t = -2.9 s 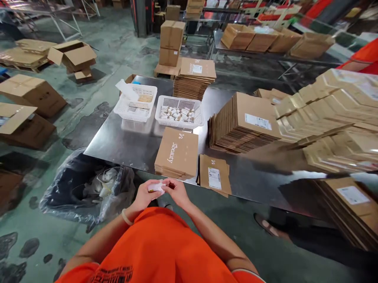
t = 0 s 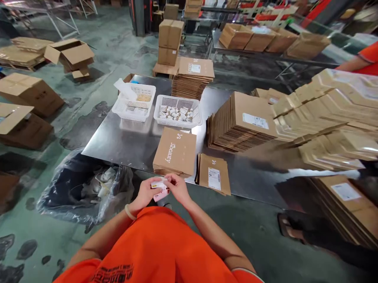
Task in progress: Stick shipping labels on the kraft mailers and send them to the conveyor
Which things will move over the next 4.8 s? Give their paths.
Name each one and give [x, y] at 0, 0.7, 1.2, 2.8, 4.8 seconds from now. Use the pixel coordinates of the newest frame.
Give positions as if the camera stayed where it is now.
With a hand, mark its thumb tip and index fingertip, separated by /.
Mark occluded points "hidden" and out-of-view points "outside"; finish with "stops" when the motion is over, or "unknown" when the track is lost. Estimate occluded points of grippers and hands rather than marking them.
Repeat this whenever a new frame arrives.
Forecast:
strip of white shipping labels: [160, 189] [168, 180] [155, 182] [158, 189] [167, 185]
flat kraft mailer: hidden hidden hidden [176, 152] [227, 166]
left hand: [164, 191]/[161, 182] [172, 190]/[172, 185] [156, 174]/[156, 173] [165, 188]/[162, 184] [170, 186]/[169, 180]
right hand: [163, 182]/[165, 179] [182, 144]/[182, 146] [164, 154]/[169, 143] [157, 181]/[159, 180] [243, 172]/[247, 168]

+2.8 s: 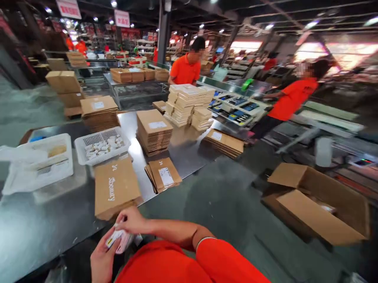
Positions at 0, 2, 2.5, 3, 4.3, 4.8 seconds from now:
strip of white shipping labels: [119, 239] [123, 225] [113, 237] [119, 237] [118, 229] [119, 234]
flat kraft mailer: [116, 185] [162, 166] [167, 172] [167, 172] [167, 172] hidden
flat kraft mailer: hidden [116, 185] [116, 185] [116, 185] [121, 182] [171, 171]
left hand: [122, 231]/[120, 229] [125, 225]/[124, 217] [93, 233]/[90, 232] [121, 231]/[119, 223] [112, 211]/[110, 205] unknown
right hand: [114, 230]/[116, 227] [171, 163]/[172, 158] [122, 235]/[120, 227] [118, 230]/[121, 230] [134, 173]/[137, 165] [153, 191]/[151, 182]

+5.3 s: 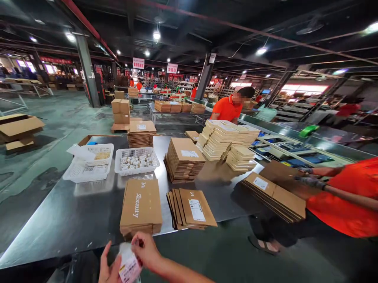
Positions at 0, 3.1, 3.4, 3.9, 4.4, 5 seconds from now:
strip of white shipping labels: [129, 263] [130, 265] [131, 259] [139, 246] [122, 260] [136, 257]
flat kraft mailer: hidden [139, 202] [139, 202] [139, 202] [139, 202] [172, 198]
white shipping label: hidden hidden hidden [141, 209] [143, 201] [176, 204]

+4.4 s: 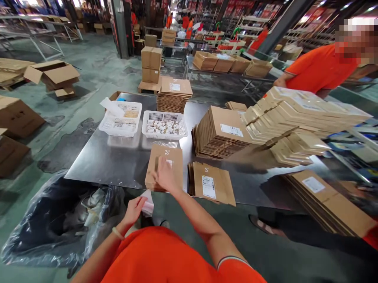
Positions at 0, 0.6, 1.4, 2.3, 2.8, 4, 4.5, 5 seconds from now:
strip of white shipping labels: [146, 204] [158, 207] [150, 208] [157, 197] [162, 198] [157, 206] [150, 210] [157, 200]
flat kraft mailer: [165, 167] [198, 171] [213, 183] [213, 183] [213, 183] hidden hidden hidden
white shipping label: [168, 166] [199, 177] [210, 186] [210, 186] [210, 186] hidden hidden hidden
white shipping label: hidden hidden hidden hidden [165, 171] [212, 186] stops
left hand: [149, 199]/[149, 201] [163, 199]/[163, 194] [153, 204]/[149, 196] [160, 198]/[158, 190] [166, 204]/[165, 200] [155, 199]/[151, 189] [155, 210]/[152, 198] [160, 201]/[158, 192]
right hand: [158, 167]/[163, 155] [214, 177]/[212, 174] [151, 199]/[152, 198] [160, 194]/[159, 196] [171, 160]/[171, 162] [165, 213]/[167, 210] [150, 200]/[153, 199] [163, 196]/[161, 200]

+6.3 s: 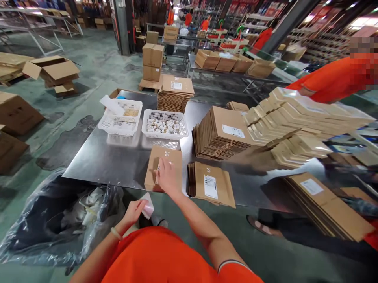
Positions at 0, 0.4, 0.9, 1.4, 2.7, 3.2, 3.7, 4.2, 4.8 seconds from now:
strip of white shipping labels: [146, 206] [150, 200] [160, 203] [150, 211] [159, 201] [146, 206] [160, 205] [153, 201] [150, 207]
flat kraft mailer: [164, 167] [165, 168] [216, 183] [216, 183] [216, 183] [216, 183] [216, 183] hidden hidden
flat kraft mailer: hidden hidden [163, 168] [163, 168] [163, 168] [163, 168] [180, 170] [215, 184] [215, 184]
white shipping label: [165, 167] [164, 172] [210, 185] [211, 185] [211, 185] [211, 185] [211, 185] hidden hidden
white shipping label: hidden hidden hidden hidden [164, 175] [167, 166] [182, 175] [214, 187] [214, 187]
left hand: [149, 202]/[150, 205] [150, 185]/[149, 176] [162, 208]/[161, 196] [147, 201]/[144, 193] [165, 210]/[165, 204] [148, 201]/[149, 203] [161, 194]/[162, 187] [154, 197]/[148, 186] [154, 207]/[150, 199]
right hand: [157, 170]/[161, 158] [171, 162]/[178, 155] [207, 180]/[209, 173] [151, 202]/[152, 196] [170, 164]/[170, 166] [155, 170]/[160, 158] [198, 174]/[197, 171] [159, 210]/[161, 208] [152, 198]/[152, 198]

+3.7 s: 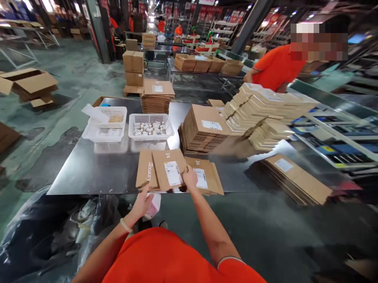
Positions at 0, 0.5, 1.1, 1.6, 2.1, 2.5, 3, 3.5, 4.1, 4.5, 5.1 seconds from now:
strip of white shipping labels: [153, 205] [147, 202] [143, 209] [149, 203] [150, 199] [143, 199] [153, 202] [141, 210] [145, 205] [151, 204] [137, 216]
flat kraft mailer: [171, 169] [203, 177] [203, 177] [203, 177] [203, 177] [203, 177] hidden hidden hidden hidden hidden
flat kraft mailer: [146, 168] [146, 168] [146, 168] [146, 168] [146, 168] [153, 169] [202, 172] [204, 174] stops
white shipping label: [173, 173] [202, 180] [202, 180] [202, 180] [202, 180] [202, 180] hidden hidden hidden hidden hidden
white shipping label: hidden hidden hidden hidden [154, 173] [155, 173] [203, 176] stops
white shipping label: hidden hidden hidden hidden hidden hidden hidden hidden hidden [154, 183] [153, 174]
left hand: [153, 194]/[154, 188] [146, 198]/[140, 188] [148, 208]/[143, 201] [154, 208]/[152, 201] [153, 210]/[150, 209] [144, 187]/[143, 179] [156, 207]/[154, 195] [130, 195]/[132, 195] [153, 205]/[148, 196] [156, 213]/[156, 206] [141, 211]/[142, 213]
right hand: [188, 170]/[187, 168] [153, 210]/[155, 208] [145, 199]/[146, 200] [157, 190]/[155, 193] [158, 163]/[158, 155] [161, 165]/[167, 159] [201, 174]/[206, 167] [145, 203]/[145, 198] [149, 198]/[148, 202] [161, 174]/[160, 177] [151, 169]/[155, 158]

